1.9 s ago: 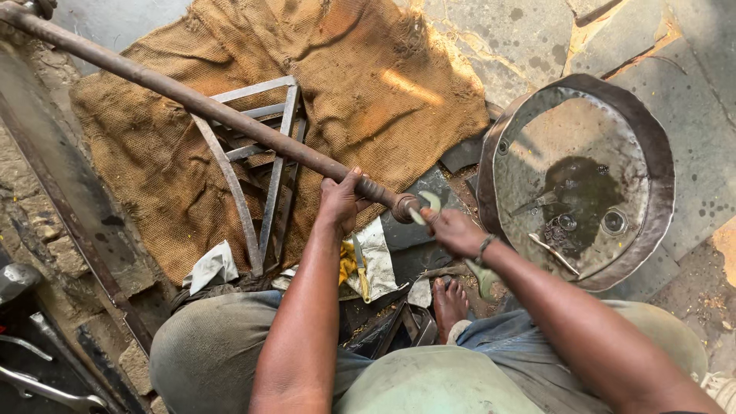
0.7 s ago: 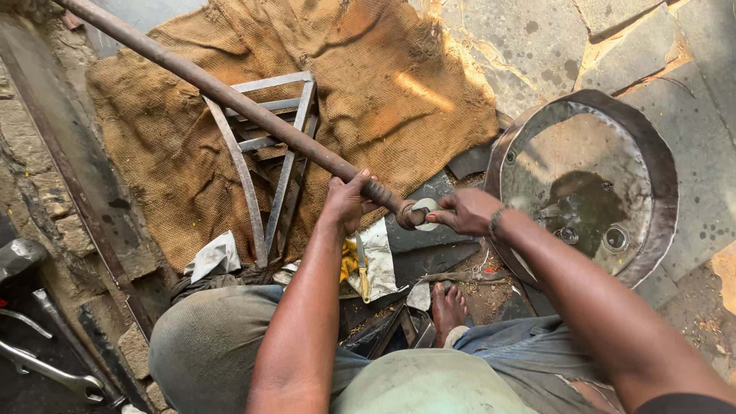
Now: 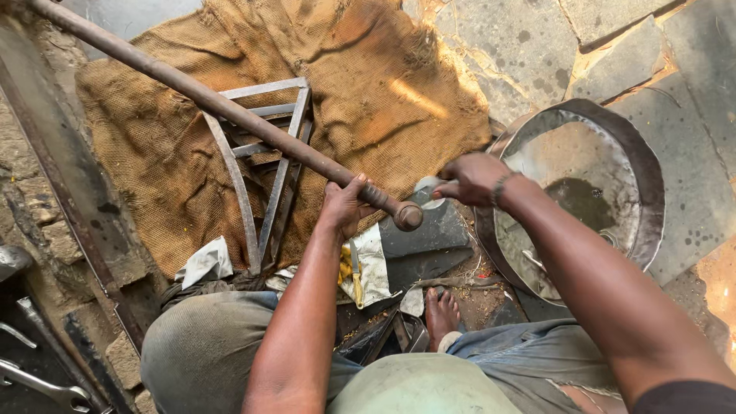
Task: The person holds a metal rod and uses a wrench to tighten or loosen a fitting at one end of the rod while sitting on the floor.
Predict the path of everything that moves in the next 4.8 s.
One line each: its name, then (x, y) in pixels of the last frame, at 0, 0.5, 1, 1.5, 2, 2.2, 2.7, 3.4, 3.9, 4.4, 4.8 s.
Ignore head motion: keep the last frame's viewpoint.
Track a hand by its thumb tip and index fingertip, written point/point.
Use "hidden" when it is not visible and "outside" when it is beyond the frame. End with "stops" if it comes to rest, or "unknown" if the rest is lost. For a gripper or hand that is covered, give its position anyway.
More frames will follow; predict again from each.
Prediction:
silver double open-ended wrench: (471, 181) (381, 268) (458, 232) (467, 243) (485, 201) (473, 228) (392, 283) (394, 279) (458, 258) (470, 217) (471, 208)
right hand: (433, 196)/(449, 193) (409, 227)/(397, 239) (419, 226)/(425, 219) (415, 234)/(420, 224) (433, 228)/(454, 216) (426, 229)/(448, 231) (414, 232)/(397, 251) (412, 231)/(394, 255) (424, 231)/(438, 250) (420, 227)/(436, 221) (426, 228)/(442, 217)

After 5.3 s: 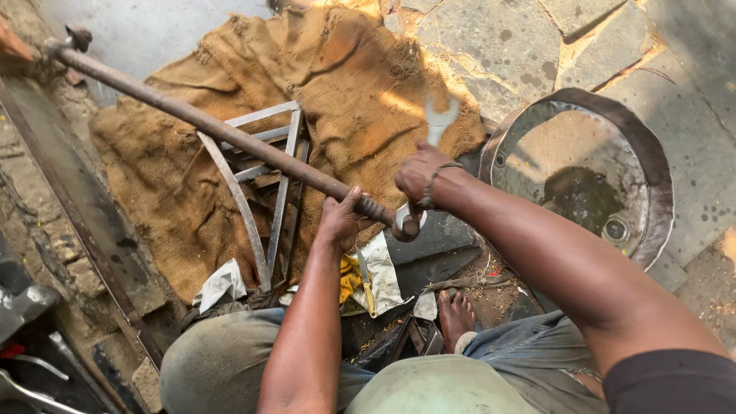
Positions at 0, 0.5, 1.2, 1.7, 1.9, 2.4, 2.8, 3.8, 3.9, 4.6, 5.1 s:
silver double open-ended wrench: (425, 167) (419, 289) (471, 249) (464, 246) (461, 202) (427, 291) (363, 262) (379, 284) (388, 286) (449, 277) (469, 259)
right hand: (410, 210)/(425, 197) (419, 247)/(414, 262) (436, 238)/(442, 235) (422, 240)/(434, 239) (433, 225)/(439, 209) (421, 257)/(420, 267) (390, 241)/(373, 244) (397, 250)/(385, 265) (397, 252)/(388, 268) (423, 248)/(429, 270) (439, 237)/(452, 260)

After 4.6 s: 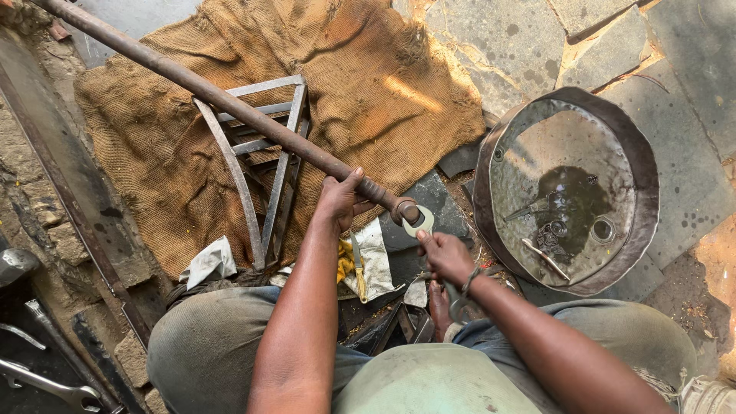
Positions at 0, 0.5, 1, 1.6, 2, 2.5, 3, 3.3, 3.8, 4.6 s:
silver double open-ended wrench: (443, 263) (465, 246) (468, 216) (406, 274) (355, 241) (371, 273) (361, 248) (398, 287) (398, 285) (352, 238)
right hand: (419, 233)/(423, 255) (436, 223)/(447, 246) (430, 219)/(449, 216) (416, 239)/(408, 250) (392, 221)/(366, 225) (397, 241)/(375, 250) (392, 229)/(367, 235) (404, 247)/(395, 266) (414, 237)/(395, 255) (401, 218)/(364, 223)

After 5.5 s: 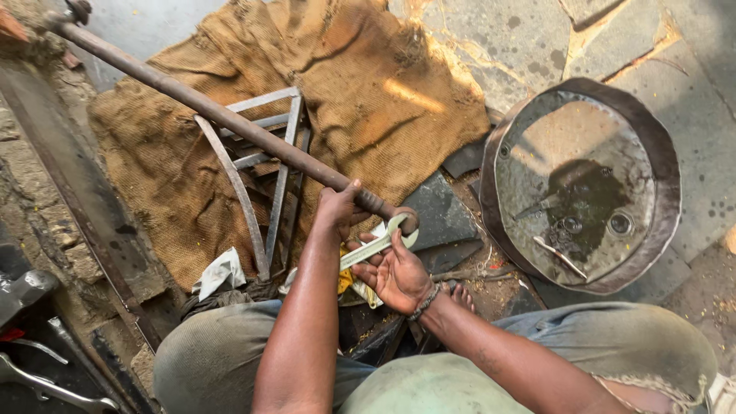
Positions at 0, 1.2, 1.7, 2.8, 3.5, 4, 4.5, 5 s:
silver double open-ended wrench: (360, 254) (443, 177) (434, 241) (457, 202) (386, 279) (434, 268) (455, 187) (411, 280)
right hand: (396, 228)/(359, 236) (420, 213)/(433, 192) (416, 224)/(420, 234) (429, 219)/(438, 210) (401, 245)/(392, 255) (418, 242)/(421, 248) (431, 208)/(427, 202) (405, 248)/(403, 258)

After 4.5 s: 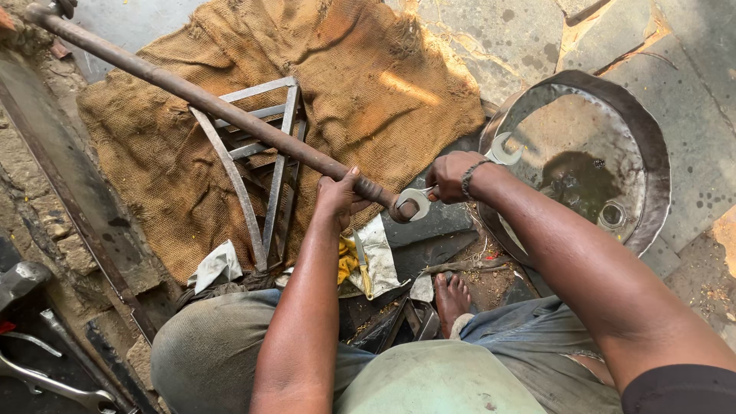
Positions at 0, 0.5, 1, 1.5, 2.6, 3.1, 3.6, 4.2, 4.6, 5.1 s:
silver double open-ended wrench: (458, 177) (412, 269) (385, 265) (464, 231) (469, 220) (470, 215) (433, 263) (351, 241) (353, 231) (371, 262)
right hand: (433, 197)/(429, 192) (407, 237)/(404, 248) (397, 232)/(387, 243) (427, 226)/(440, 236) (427, 215)/(440, 217) (425, 215)/(440, 220) (420, 231)/(416, 239) (399, 222)/(369, 226) (399, 217)/(371, 224) (398, 229)/(376, 242)

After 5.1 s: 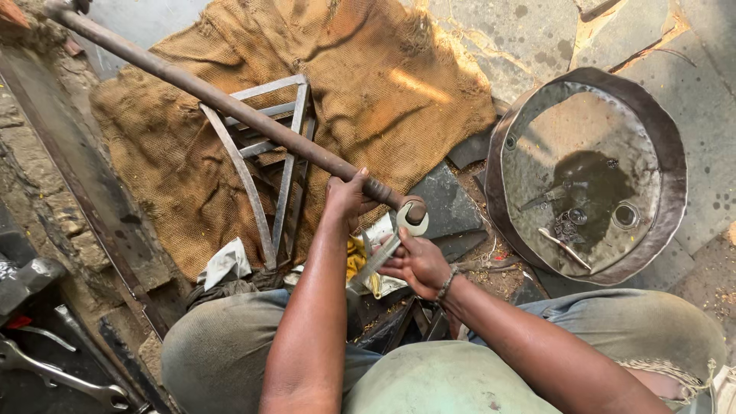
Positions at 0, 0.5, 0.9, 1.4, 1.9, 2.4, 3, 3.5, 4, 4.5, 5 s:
silver double open-ended wrench: (378, 259) (455, 256) (441, 260) (444, 271) (457, 252) (483, 206) (381, 249) (361, 245) (474, 241) (482, 178) (380, 258)
right hand: (405, 225)/(384, 238) (432, 229)/(441, 241) (424, 236)/(425, 251) (408, 254)/(422, 243) (424, 226)/(431, 240) (434, 212)/(451, 198) (415, 218)/(390, 229) (408, 216)/(375, 226) (437, 221)/(449, 237) (436, 200)/(455, 191) (414, 221)/(391, 234)

